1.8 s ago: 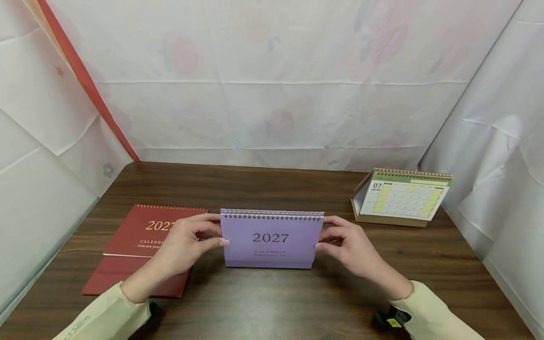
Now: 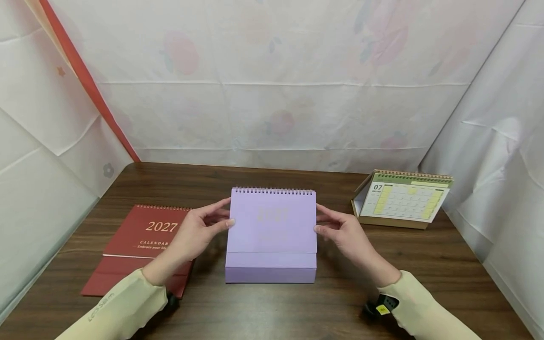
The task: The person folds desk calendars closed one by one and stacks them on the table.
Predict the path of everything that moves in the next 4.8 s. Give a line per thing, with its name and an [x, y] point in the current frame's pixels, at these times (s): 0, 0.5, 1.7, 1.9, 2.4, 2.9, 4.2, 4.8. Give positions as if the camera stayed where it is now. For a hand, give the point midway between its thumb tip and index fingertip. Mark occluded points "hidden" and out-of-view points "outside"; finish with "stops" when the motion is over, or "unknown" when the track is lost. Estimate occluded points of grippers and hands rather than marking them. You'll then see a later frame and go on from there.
purple 2027 desk calendar: [272, 234] [269, 251] [269, 256] stops
left hand: [225, 211] [226, 227] [232, 264] [234, 273] [239, 285] [239, 284] [225, 241] [220, 240]
right hand: [307, 218] [301, 232] [294, 268] [292, 277] [291, 289] [291, 287] [294, 276] [299, 266]

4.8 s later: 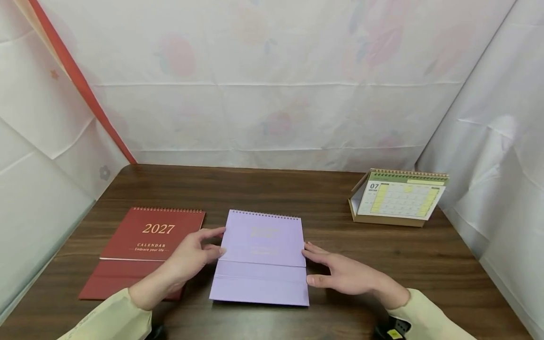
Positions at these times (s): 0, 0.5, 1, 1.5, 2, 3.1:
purple 2027 desk calendar: [262, 257] [228, 254] [179, 249] [154, 248] [152, 250] [145, 247]
left hand: [218, 241] [183, 230] [146, 223] [116, 219] [116, 224] [246, 208]
right hand: [296, 265] [264, 261] [216, 257] [180, 259] [176, 258] [299, 211]

